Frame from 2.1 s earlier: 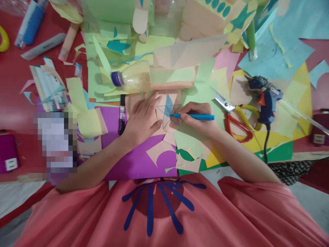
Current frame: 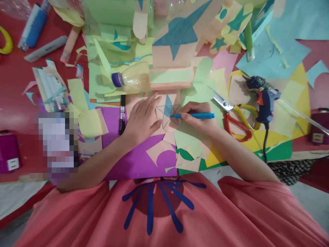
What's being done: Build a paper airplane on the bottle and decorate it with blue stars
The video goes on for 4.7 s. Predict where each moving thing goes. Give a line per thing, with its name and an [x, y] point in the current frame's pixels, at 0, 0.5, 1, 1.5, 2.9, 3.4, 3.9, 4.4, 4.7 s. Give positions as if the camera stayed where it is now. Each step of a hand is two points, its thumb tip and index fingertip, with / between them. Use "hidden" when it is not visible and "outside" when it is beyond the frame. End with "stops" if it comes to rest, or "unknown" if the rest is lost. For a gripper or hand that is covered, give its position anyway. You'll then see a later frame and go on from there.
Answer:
blue marker pen: [194, 116] [194, 115] [195, 111] [196, 111] [195, 114] [197, 111] [198, 111] [202, 106] [201, 103]
right hand: [180, 115]/[182, 121] [179, 114]/[184, 121] [182, 108]/[186, 114] [183, 109]/[186, 115] [183, 112]/[186, 118] [185, 110]/[188, 116] [185, 109]/[189, 116] [202, 96]/[186, 104] [202, 92]/[185, 103]

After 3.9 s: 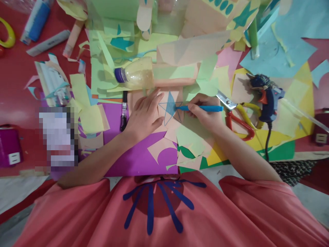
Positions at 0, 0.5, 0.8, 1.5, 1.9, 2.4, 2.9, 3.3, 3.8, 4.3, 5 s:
blue marker pen: [200, 108] [205, 103] [204, 100] [191, 108] [189, 109] [190, 112] [189, 116] [189, 111] [189, 116] [190, 114] [191, 109]
left hand: [158, 117]/[165, 97] [160, 117]/[165, 96] [160, 114]/[165, 93] [163, 112]/[163, 90] [162, 112]/[164, 91] [160, 110]/[164, 90] stops
right hand: [188, 106]/[192, 113] [205, 92]/[188, 102] [206, 89]/[188, 100] [178, 108]/[179, 107] [176, 108]/[179, 109] [176, 111]/[177, 113] [174, 118]/[176, 120] [176, 112]/[177, 115] [175, 118]/[176, 120] [176, 115]/[177, 118] [177, 108]/[180, 109]

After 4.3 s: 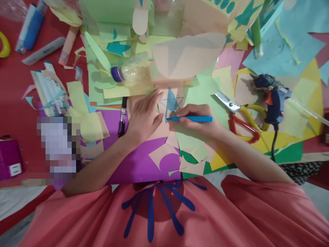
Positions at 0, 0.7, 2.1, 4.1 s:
blue marker pen: [191, 119] [192, 114] [223, 124] [281, 51]
right hand: [178, 121]/[178, 123] [178, 112]/[181, 113] [194, 113]/[180, 117] outside/[233, 69]

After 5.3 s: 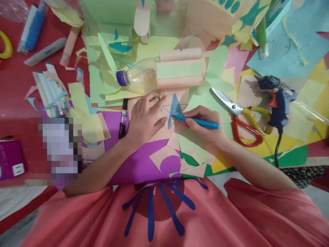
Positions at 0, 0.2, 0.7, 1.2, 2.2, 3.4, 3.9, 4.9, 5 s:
blue marker pen: [197, 122] [198, 124] [197, 127] [198, 122] [199, 125] [199, 122] [200, 123] [198, 129] [206, 121]
right hand: [184, 121]/[183, 120] [184, 123]/[184, 124] [182, 128]/[185, 131] [185, 121]/[184, 122] [185, 123]/[187, 127] [186, 120]/[188, 125] [186, 120]/[190, 126] [185, 127]/[187, 129] [194, 117]/[191, 118]

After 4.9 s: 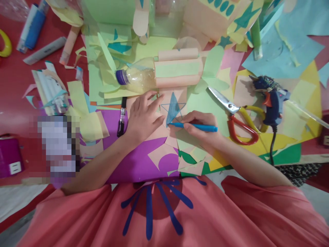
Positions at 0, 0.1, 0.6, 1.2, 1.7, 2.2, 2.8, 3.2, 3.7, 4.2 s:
blue marker pen: [195, 127] [203, 119] [202, 100] [200, 110] [198, 115] stops
plastic bottle airplane with paper wings: [167, 72] [167, 72] [160, 71] stops
left hand: [160, 115]/[164, 97] [161, 115]/[164, 97] [157, 113]/[161, 96] [162, 123]/[168, 121] [169, 136]/[175, 126] [176, 139]/[176, 126] stops
right hand: [182, 124]/[185, 127] [191, 115]/[188, 116] [212, 83]/[188, 97] [179, 108]/[179, 110] [175, 117]/[179, 118] [176, 116]/[182, 118] [177, 115]/[182, 117] stops

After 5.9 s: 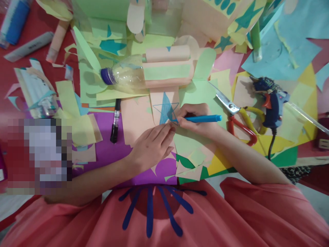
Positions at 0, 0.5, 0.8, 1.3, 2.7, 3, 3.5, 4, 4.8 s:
right hand: [175, 120]/[184, 124] [175, 113]/[183, 119] [176, 113]/[182, 119] [177, 113]/[182, 119] [177, 112]/[185, 118] [178, 112]/[186, 117] [177, 113]/[187, 119] [178, 116]/[188, 122] [179, 118]/[190, 124]

